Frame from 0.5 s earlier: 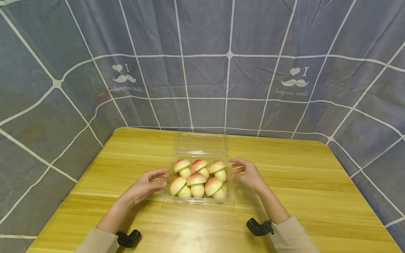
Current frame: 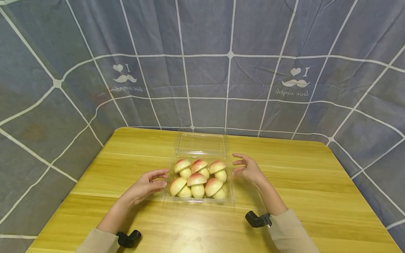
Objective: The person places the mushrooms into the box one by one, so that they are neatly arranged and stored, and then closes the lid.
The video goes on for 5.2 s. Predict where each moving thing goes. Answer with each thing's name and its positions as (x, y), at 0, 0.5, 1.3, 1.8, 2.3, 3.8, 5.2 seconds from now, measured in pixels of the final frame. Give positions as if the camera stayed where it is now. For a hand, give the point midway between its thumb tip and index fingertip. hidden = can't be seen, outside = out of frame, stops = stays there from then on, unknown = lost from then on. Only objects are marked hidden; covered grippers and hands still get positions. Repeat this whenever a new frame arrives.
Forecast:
clear plastic hinged box lid: (202, 144) (202, 144) (202, 144) (202, 142) (201, 139) (202, 133) (200, 148)
left hand: (165, 178) (164, 178) (165, 177) (165, 178) (165, 178) (165, 175) (162, 167)
right hand: (231, 165) (230, 159) stops

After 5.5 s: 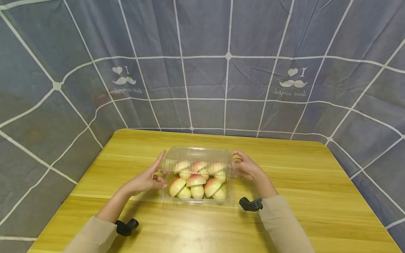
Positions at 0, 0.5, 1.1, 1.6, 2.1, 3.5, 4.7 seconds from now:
clear plastic hinged box lid: (197, 159) (198, 167) (199, 175) stops
left hand: (163, 168) (164, 172) (164, 173) (164, 172) (163, 178) stops
right hand: (229, 163) (228, 162) (228, 161) (229, 168) (229, 175) (228, 183) (229, 184)

